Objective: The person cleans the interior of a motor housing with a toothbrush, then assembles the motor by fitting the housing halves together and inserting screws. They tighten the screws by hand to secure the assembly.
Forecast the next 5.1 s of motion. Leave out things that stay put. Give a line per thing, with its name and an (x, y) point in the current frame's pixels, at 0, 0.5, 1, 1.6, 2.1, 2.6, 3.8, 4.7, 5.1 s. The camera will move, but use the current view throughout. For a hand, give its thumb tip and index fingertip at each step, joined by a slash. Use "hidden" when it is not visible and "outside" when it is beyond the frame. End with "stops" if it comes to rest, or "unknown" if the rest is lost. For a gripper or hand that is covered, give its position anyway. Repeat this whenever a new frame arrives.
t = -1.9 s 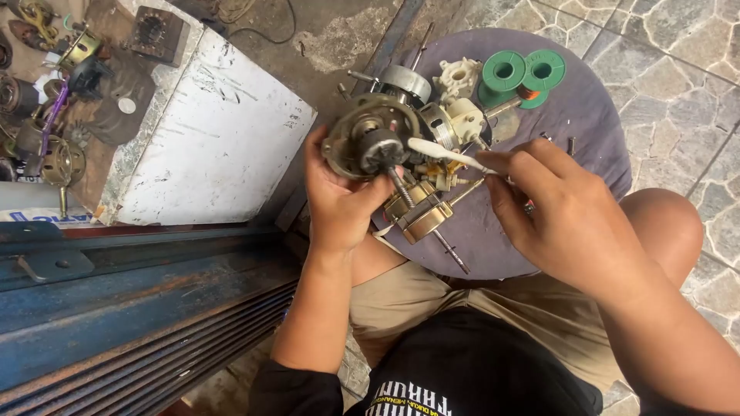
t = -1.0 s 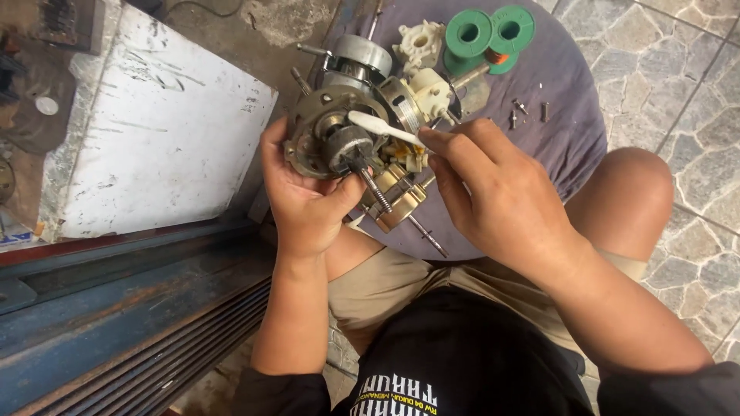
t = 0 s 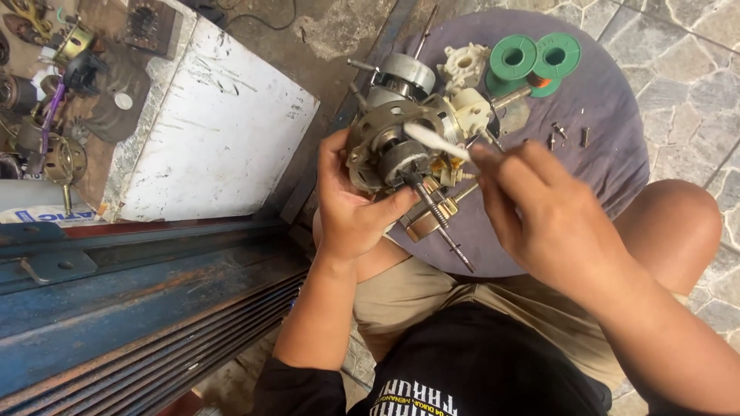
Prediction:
white toothbrush: (457, 150) (504, 180) (467, 175) (480, 153) (460, 161) (457, 167) (469, 160) (469, 155) (457, 152)
motor housing half with rotor and shaft: (391, 146) (418, 157) (415, 147) (395, 147) (395, 141) (405, 148) (408, 145) (412, 150) (402, 146)
left hand: (412, 198)/(364, 133) (431, 181)/(390, 156) (427, 188)/(391, 141) (415, 188)/(363, 142) (409, 180)/(382, 135) (413, 188)/(392, 137) (384, 159)/(399, 132) (387, 164)/(398, 134) (377, 164)/(392, 136)
right hand: (487, 176)/(480, 152) (525, 204)/(528, 190) (506, 193)/(497, 171) (507, 182)/(502, 164) (495, 189)/(494, 165) (492, 190)/(486, 170) (488, 186)/(481, 163) (490, 179)/(486, 158) (486, 180)/(484, 164)

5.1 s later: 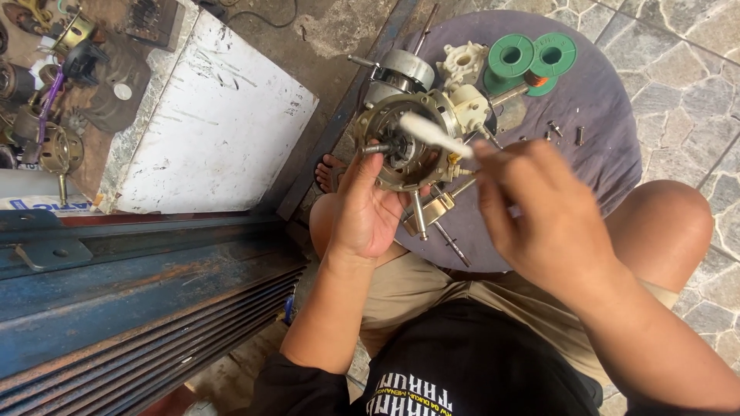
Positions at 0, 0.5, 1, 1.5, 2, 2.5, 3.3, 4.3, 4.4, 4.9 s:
white toothbrush: (456, 147) (445, 144) (457, 175) (476, 169) (474, 153) (523, 138) stops
motor housing half with rotor and shaft: (401, 141) (403, 147) (390, 142) (389, 132) (401, 137) (384, 138) (387, 170) (430, 175) (435, 175) (455, 173)
left hand: (376, 159)/(391, 131) (395, 176)/(390, 133) (392, 180)/(360, 127) (368, 142)/(372, 114) (378, 130)/(398, 115) (356, 146)/(369, 127) (369, 182)/(367, 148) (424, 210)/(408, 156) (412, 208)/(413, 155) (426, 199)/(397, 138)
right hand: (484, 174)/(483, 159) (473, 173)/(465, 140) (480, 210)/(470, 173) (517, 177)/(526, 183) (514, 172)/(510, 152) (534, 183)/(533, 135) (549, 170)/(538, 151) (444, 215)/(465, 173) (447, 212)/(465, 168) (477, 206)/(493, 158)

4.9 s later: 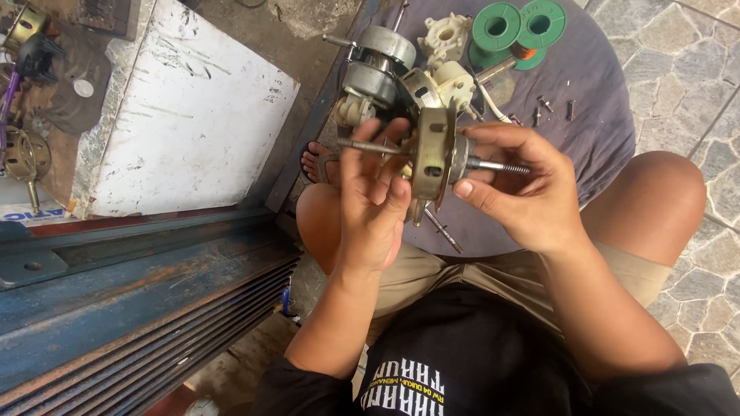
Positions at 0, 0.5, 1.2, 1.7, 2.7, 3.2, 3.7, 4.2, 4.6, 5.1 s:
motor housing half with rotor and shaft: (437, 157) (433, 172) (437, 177) (420, 166) (418, 163) (411, 163) (412, 160) (409, 168) (402, 178) (417, 171)
left hand: (407, 186)/(374, 124) (406, 218)/(411, 142) (428, 227)/(416, 138) (388, 192)/(413, 154) (362, 159)/(412, 145) (358, 161)/(405, 149) (356, 157)/(405, 148) (353, 176)/(392, 145) (353, 193)/(377, 149) (371, 184)/(392, 166)
right hand: (462, 191)/(475, 139) (461, 208)/(469, 153) (459, 213)/(470, 157) (434, 203)/(448, 140) (431, 202)/(428, 140) (417, 201)/(425, 135) (432, 205)/(423, 141) (421, 208)/(423, 146) (407, 209)/(422, 154) (421, 206)/(439, 150)

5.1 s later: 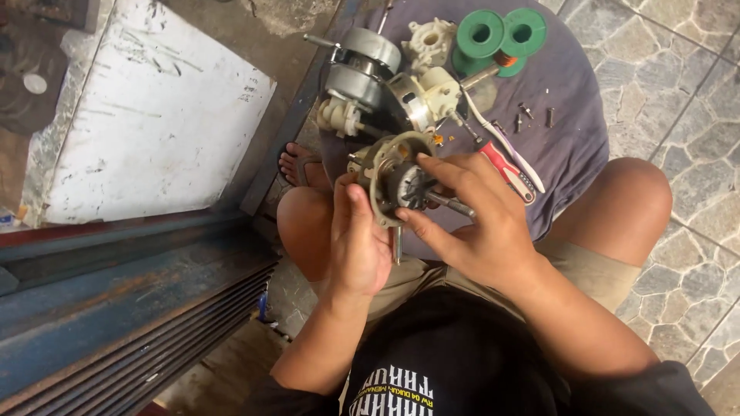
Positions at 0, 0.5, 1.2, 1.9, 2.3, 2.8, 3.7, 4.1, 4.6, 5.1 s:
motor housing half with rotor and shaft: (399, 180) (366, 176) (333, 183) (336, 175) (344, 151) (337, 156) (355, 162) (353, 158) (364, 171) (403, 163)
motor housing half with white plastic gearbox: (424, 98) (424, 98) (415, 105) (463, 119) (475, 143) (461, 150) (435, 166) (428, 172) (445, 180) (481, 159)
left hand: (351, 194)/(373, 173) (359, 199)/(344, 158) (304, 198)/(326, 151) (318, 193)/(325, 151) (347, 173)/(316, 135) (379, 179)/(311, 150) (397, 226)/(324, 156) (387, 208)/(339, 155) (410, 221)/(347, 181) (407, 212)/(384, 167)
right hand: (405, 216)/(422, 159) (379, 219)/(379, 161) (441, 126)/(409, 64) (489, 159)/(495, 83) (532, 159)/(497, 86) (486, 189)/(488, 98) (432, 201)/(467, 130) (412, 208)/(463, 143) (433, 224)/(472, 147) (457, 230)/(496, 123)

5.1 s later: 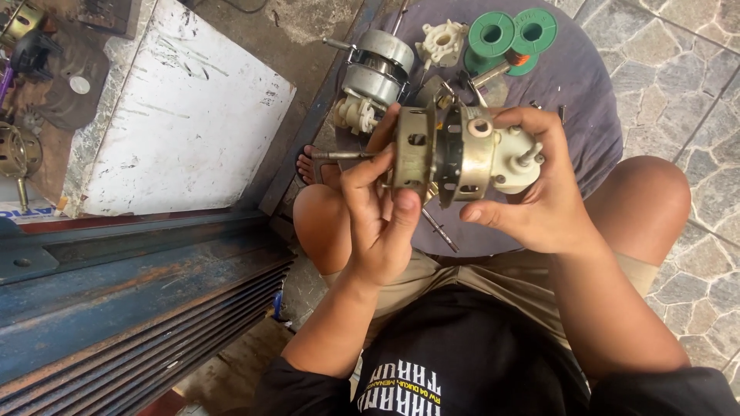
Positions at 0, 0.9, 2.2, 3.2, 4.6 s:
motor housing half with rotor and shaft: (414, 153) (418, 162) (378, 147) (400, 151) (407, 151)
motor housing half with white plastic gearbox: (488, 153) (488, 166) (420, 187) (412, 204) (415, 200)
left hand: (417, 198)/(397, 156) (431, 204)/(403, 136) (420, 249)/(368, 133) (366, 202)/(391, 153) (366, 196)/(402, 174)
right hand: (465, 221)/(504, 120) (458, 216)/(501, 130) (438, 254)/(446, 154) (468, 178)/(468, 159) (467, 172)/(467, 162)

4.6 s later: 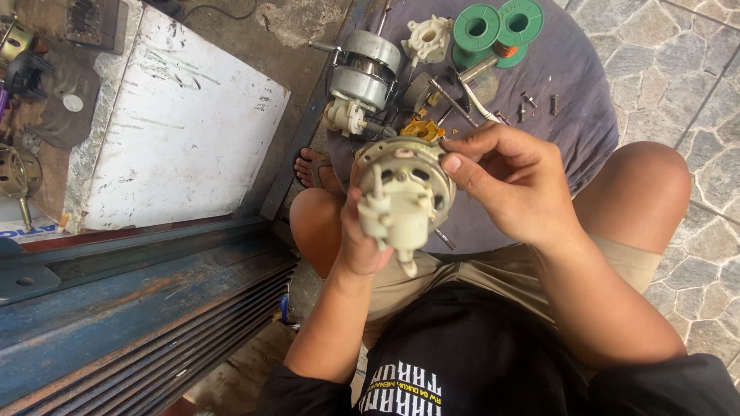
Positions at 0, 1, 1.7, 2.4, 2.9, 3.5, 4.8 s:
motor housing half with rotor and shaft: (391, 147) (416, 154) (420, 160) (398, 138) (408, 140) (408, 143) (379, 155)
motor housing half with white plastic gearbox: (400, 196) (403, 148) (406, 163) (395, 183) (402, 189) (405, 198) (351, 185)
left hand: (351, 195)/(387, 170) (354, 137)/(400, 121) (408, 215)/(391, 142) (415, 225)/(377, 135) (410, 221)/(373, 128) (377, 205)/(352, 152) (381, 221)/(334, 146)
right hand: (450, 166)/(450, 156) (402, 222)/(426, 97) (408, 216)/(418, 126) (403, 233)/(422, 122) (463, 179)/(452, 146) (468, 176)/(458, 154) (521, 120)/(524, 107)

